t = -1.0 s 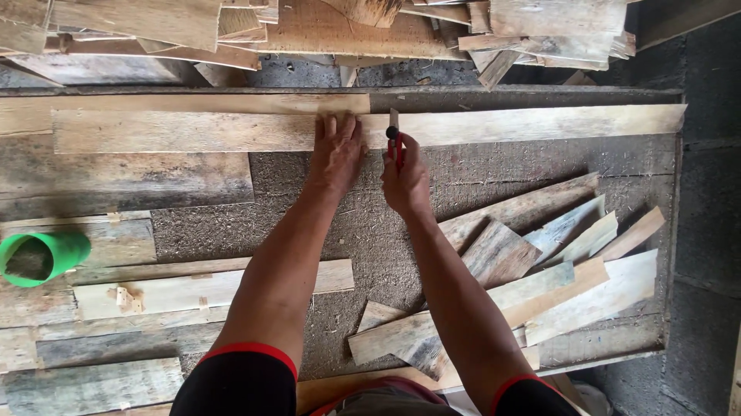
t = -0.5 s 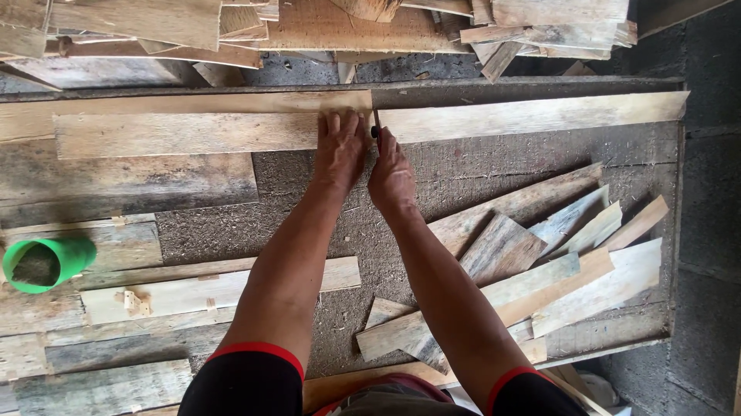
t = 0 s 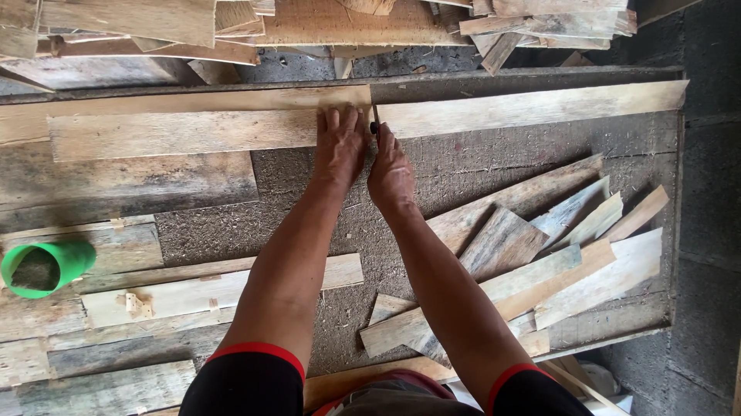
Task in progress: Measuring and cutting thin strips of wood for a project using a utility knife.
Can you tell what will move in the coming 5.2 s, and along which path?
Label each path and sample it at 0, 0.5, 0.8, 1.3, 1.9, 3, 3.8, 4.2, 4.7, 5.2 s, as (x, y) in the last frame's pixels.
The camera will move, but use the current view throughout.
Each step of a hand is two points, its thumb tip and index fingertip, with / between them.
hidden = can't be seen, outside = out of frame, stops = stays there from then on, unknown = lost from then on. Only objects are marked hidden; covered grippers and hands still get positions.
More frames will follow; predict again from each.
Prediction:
red utility knife with black knob: (376, 129) (377, 129) (374, 129) (372, 127) (374, 136) (378, 158) (376, 129) (373, 126) (375, 135) (377, 143)
right hand: (386, 159)/(389, 125) (387, 160)/(391, 125) (388, 158)/(388, 118) (385, 153)/(381, 123) (389, 160)/(378, 136) (395, 180)/(382, 154) (384, 145)/(385, 122) (389, 146)/(383, 120) (393, 154)/(382, 131) (392, 156)/(380, 139)

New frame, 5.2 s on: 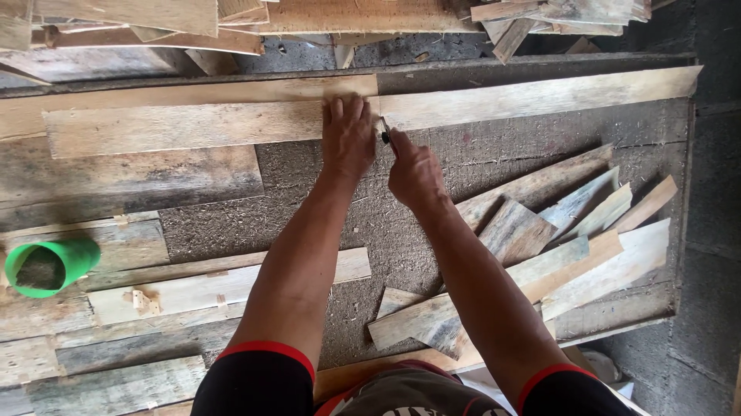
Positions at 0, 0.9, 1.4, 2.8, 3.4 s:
red utility knife with black knob: (387, 138) (388, 114) (384, 110) (391, 162) (384, 115)
right hand: (403, 152)/(390, 133) (398, 126)/(393, 112) (393, 120)/(393, 105) (404, 171)/(397, 162) (391, 129)/(391, 113)

